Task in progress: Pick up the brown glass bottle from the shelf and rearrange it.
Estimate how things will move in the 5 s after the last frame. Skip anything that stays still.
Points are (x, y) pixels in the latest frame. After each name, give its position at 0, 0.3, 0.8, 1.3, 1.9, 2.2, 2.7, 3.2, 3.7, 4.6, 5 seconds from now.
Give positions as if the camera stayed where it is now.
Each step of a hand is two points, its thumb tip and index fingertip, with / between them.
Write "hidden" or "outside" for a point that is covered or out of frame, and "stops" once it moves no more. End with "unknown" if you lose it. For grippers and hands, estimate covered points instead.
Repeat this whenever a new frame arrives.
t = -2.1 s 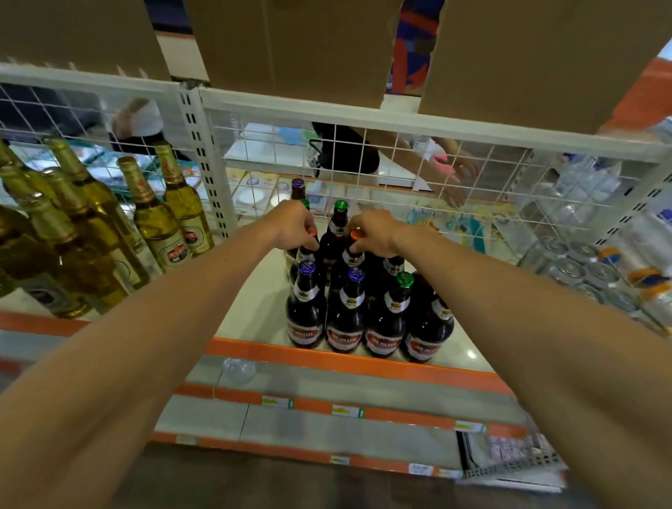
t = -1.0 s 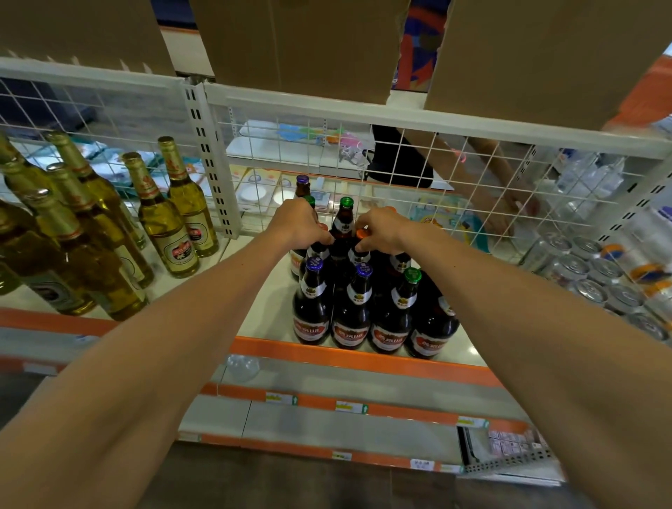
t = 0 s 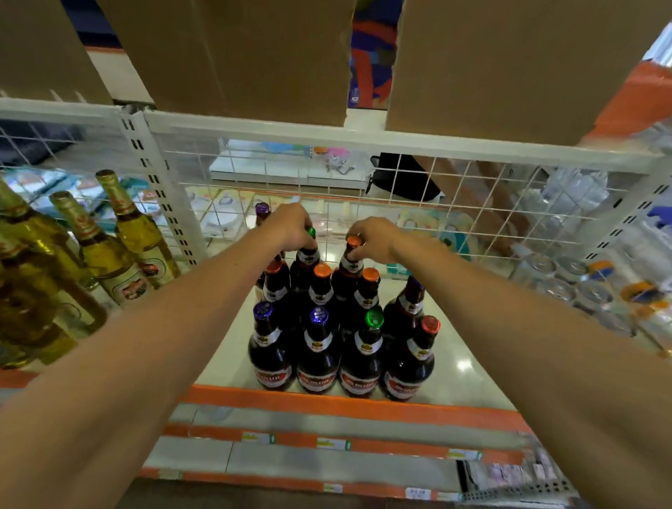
dark brown bottle with green cap: (304, 267) (317, 262) (359, 272) (364, 268) (365, 270) (367, 267) (355, 270) stops
dark brown bottle with orange cap: (348, 273) (358, 272) (398, 279) (400, 278) (400, 277) (402, 275) (403, 266) stops
dark brown bottle with purple cap: (262, 215) (262, 215) (262, 215) (262, 215) (262, 215) (262, 215) (262, 215) (262, 215) (256, 250) (278, 259) (277, 257)
dark brown bottle with green cap: (262, 281) (262, 281) (262, 281) (262, 281) (262, 281) (262, 281) (262, 281) (262, 281) (274, 275) (319, 267) (316, 264)
left hand: (318, 245)/(306, 233) (326, 246)/(311, 245) (370, 259)/(351, 255) (379, 260)/(361, 252) (376, 260)/(363, 250) (374, 259)/(363, 250) (374, 238)/(361, 215) (246, 215)/(246, 201) (269, 222)/(260, 223) (288, 246)/(283, 241) (288, 250)/(281, 243)
right hand: (348, 254)/(351, 236) (367, 252)/(377, 244) (404, 262)/(415, 255) (408, 260)/(419, 255) (403, 261)/(409, 249) (403, 262)/(412, 252) (385, 238)/(397, 224) (256, 240)/(266, 223) (275, 244)/(290, 238) (321, 252)/(323, 241) (323, 251)/(324, 240)

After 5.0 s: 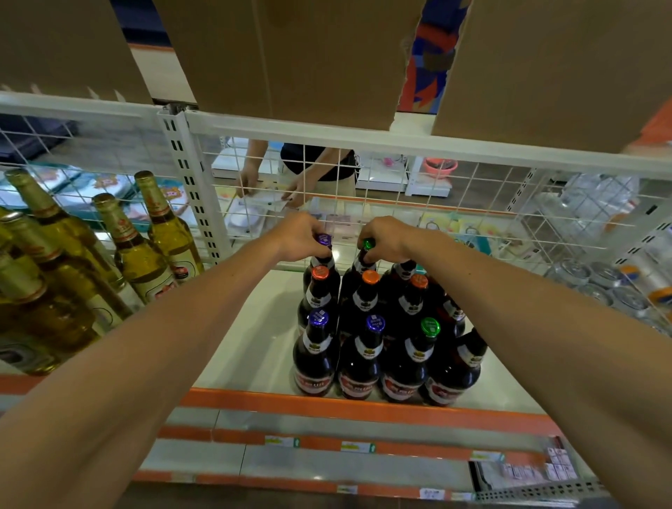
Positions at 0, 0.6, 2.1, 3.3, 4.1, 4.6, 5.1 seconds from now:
left hand: (329, 254)/(321, 248) (336, 243)/(326, 247) (146, 474)/(113, 392) (256, 477)/(237, 410) outside outside outside
right hand: (364, 256)/(362, 245) (359, 254)/(354, 230) (282, 431)/(282, 356) (370, 467)/(375, 402) (23, 381)/(58, 323) outside outside/(22, 194)

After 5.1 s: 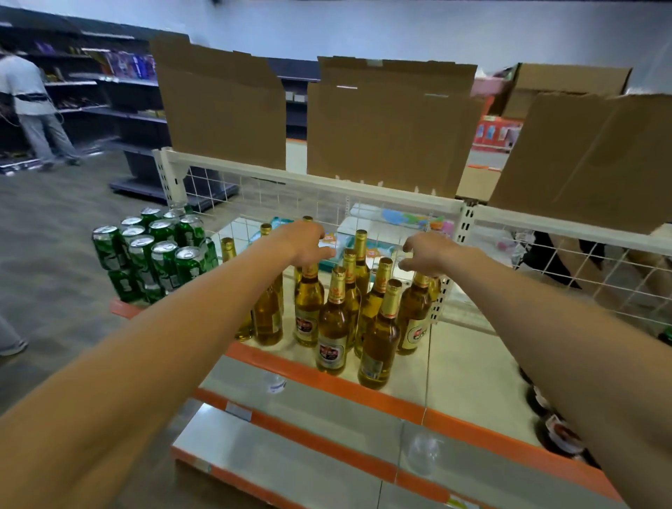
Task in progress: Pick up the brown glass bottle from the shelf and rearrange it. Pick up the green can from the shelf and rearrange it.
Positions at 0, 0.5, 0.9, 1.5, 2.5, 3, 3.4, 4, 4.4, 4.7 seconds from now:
amber bottle with gold foil neck: (433, 289) (433, 289) (433, 289) (413, 275) (389, 272) (388, 269) (389, 268) (392, 270) (393, 276) (393, 276)
amber bottle with gold foil neck: (414, 315) (414, 315) (414, 315) (414, 315) (414, 315) (414, 315) (412, 296) (408, 273) (402, 262) (387, 248)
left hand: (336, 250)/(322, 234) (353, 220)/(346, 213) (369, 234)/(374, 224) (364, 240)/(353, 239) (368, 243)/(370, 238) (373, 245)/(369, 240) (388, 241)/(389, 231) (402, 245)/(408, 239) (396, 243)/(401, 235) (381, 225)/(381, 226)
right hand: (397, 263)/(406, 250) (417, 233)/(424, 224) (434, 242)/(441, 236) (421, 251)/(421, 245) (397, 252)/(397, 245) (397, 249)/(401, 244) (425, 274)/(421, 267) (419, 255)/(433, 259) (419, 255)/(433, 256) (399, 239)/(406, 243)

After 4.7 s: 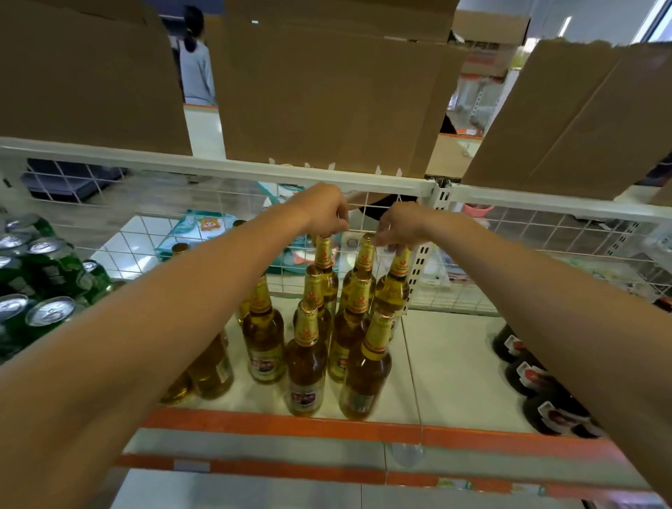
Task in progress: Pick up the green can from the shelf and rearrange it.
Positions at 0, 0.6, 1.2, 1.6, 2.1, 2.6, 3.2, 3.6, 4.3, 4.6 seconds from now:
amber bottle with gold foil neck: (350, 331) (351, 329) (385, 312) (370, 322) stops
amber bottle with gold foil neck: (314, 304) (313, 308) (342, 323) (348, 310) stops
amber bottle with gold foil neck: (264, 338) (264, 338) (264, 338) (264, 338) (263, 336) (269, 333) (301, 315) stops
amber bottle with gold foil neck: (242, 233) (242, 233) (242, 233) (242, 233) (242, 233) (242, 233) (242, 233) (242, 233) (234, 279) (237, 279)
amber bottle with gold foil neck: (212, 367) (212, 367) (212, 367) (212, 367) (203, 349) (220, 342) (260, 313) (266, 310) stops
amber bottle with gold foil neck: (181, 250) (181, 250) (181, 250) (181, 250) (181, 250) (181, 250) (181, 250) (181, 250) (187, 307) (184, 307)
left hand: (347, 225)/(347, 226) (323, 283)/(321, 279) (357, 274)/(360, 268) (355, 256)/(349, 246) (190, 279)/(191, 267) (205, 280)/(196, 278) (264, 258)/(244, 254) (268, 254)/(251, 250) (192, 261)/(178, 259) (194, 251)/(174, 253)
right hand: (373, 241)/(381, 243) (367, 291)/(366, 278) (393, 284)/(389, 273) (365, 259)/(366, 248) (240, 288)/(251, 275) (264, 282)/(269, 273) (298, 271)/(300, 261) (297, 274)/(303, 263) (226, 228)/(241, 225) (245, 233)/(243, 228)

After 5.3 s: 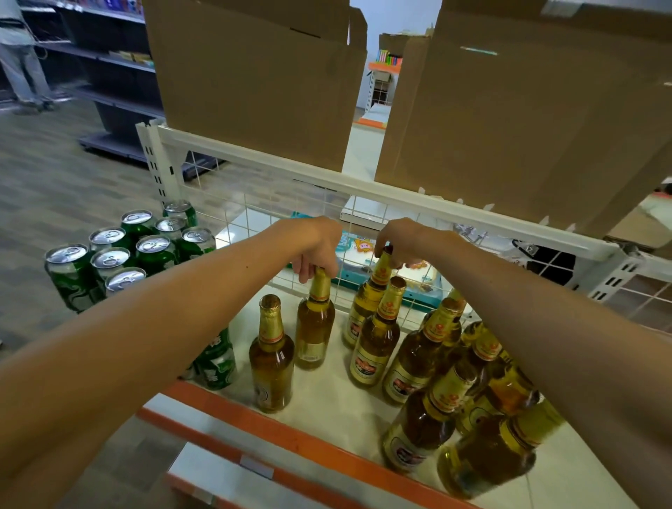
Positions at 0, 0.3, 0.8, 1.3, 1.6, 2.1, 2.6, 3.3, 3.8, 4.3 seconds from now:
amber bottle with gold foil neck: (422, 425) (422, 425) (422, 425) (422, 425) (422, 425) (422, 425) (422, 425) (419, 428) (375, 406) (344, 403)
amber bottle with gold foil neck: (366, 304) (367, 300) (373, 293) (369, 295) (380, 301) stops
amber bottle with gold foil neck: (271, 362) (271, 362) (271, 362) (271, 362) (271, 362) (271, 369) (303, 395) (359, 430) (302, 433) (273, 431)
amber bottle with gold foil neck: (314, 325) (327, 317) (340, 317) (336, 319) (337, 343) stops
left hand: (331, 272)/(316, 268) (334, 265)/(340, 258) (347, 261)/(362, 272) (345, 257)/(368, 256) (333, 251)/(342, 249) (259, 316)/(289, 297) (330, 334)/(323, 325) (388, 355)/(381, 342) (337, 341)/(336, 333) (321, 334)/(320, 316)
right hand: (398, 264)/(381, 255) (380, 260)/(377, 248) (380, 261)/(377, 251) (380, 265)/(375, 251) (381, 252)/(383, 235) (382, 287)/(382, 275) (433, 358)/(445, 351) (451, 390)/(446, 359) (394, 365)/(398, 355) (360, 355)/(368, 342)

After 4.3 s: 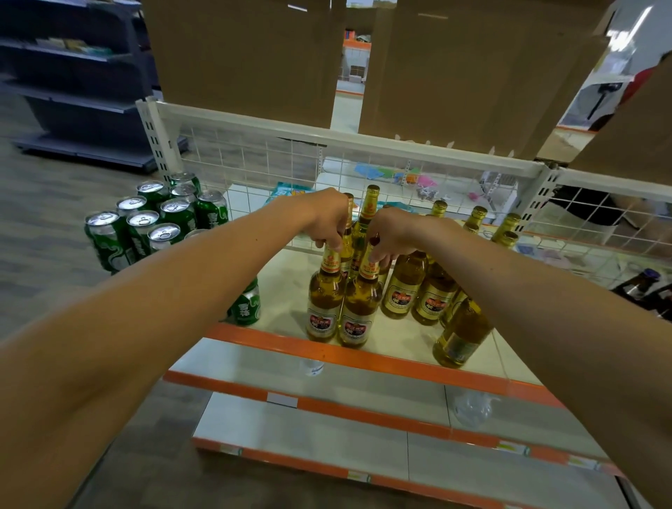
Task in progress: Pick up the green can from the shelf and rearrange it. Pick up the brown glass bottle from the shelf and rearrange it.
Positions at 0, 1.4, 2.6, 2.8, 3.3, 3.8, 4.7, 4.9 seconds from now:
amber bottle with gold foil neck: (360, 304) (362, 307) (449, 322) stops
amber bottle with gold foil neck: (465, 331) (472, 324) (486, 328) stops
amber bottle with gold foil neck: (404, 281) (404, 281) (404, 281) (404, 281) (404, 281) (404, 281) (401, 296) (400, 308)
amber bottle with gold foil neck: (324, 299) (403, 324) (403, 324) (403, 324) (403, 324) (403, 324) (364, 293) (378, 299)
left hand: (340, 246)/(336, 235) (378, 255)/(378, 246) (484, 276)/(477, 269) (484, 278)/(478, 269) (483, 277)/(478, 264) (368, 233)/(363, 219) (356, 254)/(357, 245) (368, 258)/(366, 251)
right hand: (371, 257)/(375, 250) (501, 270)/(516, 270) (520, 287)/(527, 281) (521, 288)/(525, 281) (522, 286)/(518, 275) (457, 228)/(460, 212) (418, 256)/(425, 248) (418, 264)/(424, 255)

